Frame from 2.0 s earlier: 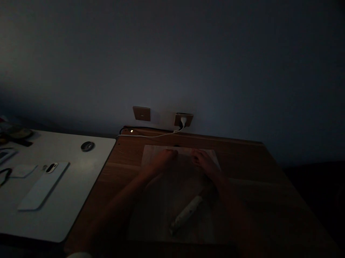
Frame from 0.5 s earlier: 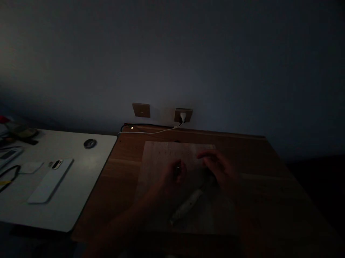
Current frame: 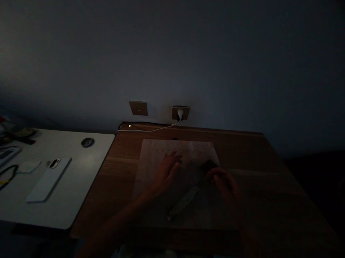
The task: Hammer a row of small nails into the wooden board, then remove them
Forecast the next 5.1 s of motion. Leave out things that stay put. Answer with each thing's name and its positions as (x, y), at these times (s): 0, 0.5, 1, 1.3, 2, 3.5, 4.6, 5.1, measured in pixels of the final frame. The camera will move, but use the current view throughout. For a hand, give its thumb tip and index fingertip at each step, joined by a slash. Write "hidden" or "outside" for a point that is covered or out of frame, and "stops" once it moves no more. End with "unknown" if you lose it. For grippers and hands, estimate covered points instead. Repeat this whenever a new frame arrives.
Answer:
square wooden board: (178, 179) (178, 181) (143, 175) (131, 172) (179, 184) stops
white-handled hammer: (195, 189) (195, 189) (195, 189) (195, 189) (195, 189) (228, 199) (229, 196) (226, 185)
left hand: (177, 164)/(182, 164) (142, 182)/(141, 172) (107, 171)/(108, 169) (97, 167)/(97, 166) (135, 182)/(140, 174) (200, 158)/(205, 155) (203, 157)/(207, 156) (204, 158)/(208, 151)

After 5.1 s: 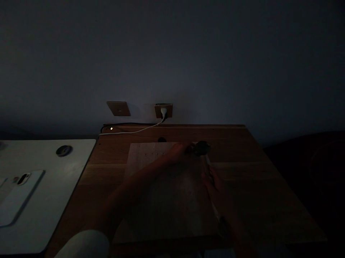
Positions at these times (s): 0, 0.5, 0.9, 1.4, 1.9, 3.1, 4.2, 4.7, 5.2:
white-handled hammer: (210, 181) (212, 184) (214, 186) (214, 189) (212, 189) (201, 183) (197, 181) (195, 180) (198, 183)
left hand: (191, 155)/(194, 147) (183, 160)/(188, 156) (180, 180)/(177, 183) (181, 155)/(186, 153) (182, 153)/(186, 152) (171, 174)/(172, 175) (176, 154)/(179, 147) (171, 161)/(175, 155) (171, 164)/(174, 164)
right hand: (203, 172)/(203, 166) (205, 175)/(205, 169) (207, 180)/(207, 173) (209, 181)/(208, 174) (206, 181)/(205, 175) (195, 178)/(196, 171) (190, 175)/(190, 167) (187, 175)/(189, 168) (191, 177)/(193, 171)

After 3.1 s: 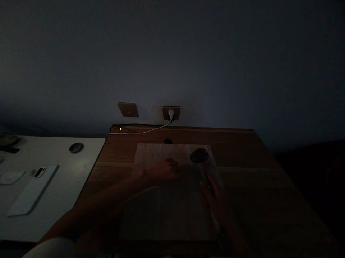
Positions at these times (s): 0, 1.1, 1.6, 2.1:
white-handled hammer: (207, 186) (203, 184) (201, 183) (204, 186)
left hand: (176, 176)/(177, 177) (181, 156)/(185, 149) (176, 162)/(180, 157) (176, 166)/(179, 166)
right hand: (201, 181)/(202, 174) (195, 178)/(195, 170) (193, 177)/(194, 171) (197, 180)/(199, 174)

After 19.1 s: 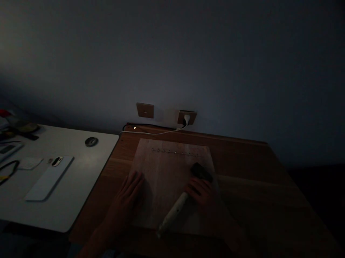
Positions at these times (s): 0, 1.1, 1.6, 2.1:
white-handled hammer: (185, 195) (195, 194) stops
left hand: (141, 194)/(146, 179) (156, 149)/(162, 148) (158, 150)/(161, 151) (157, 144)/(160, 146)
right hand: (198, 190)/(184, 187) (193, 155)/(189, 156) (190, 151)/(187, 152) (182, 148)/(186, 153)

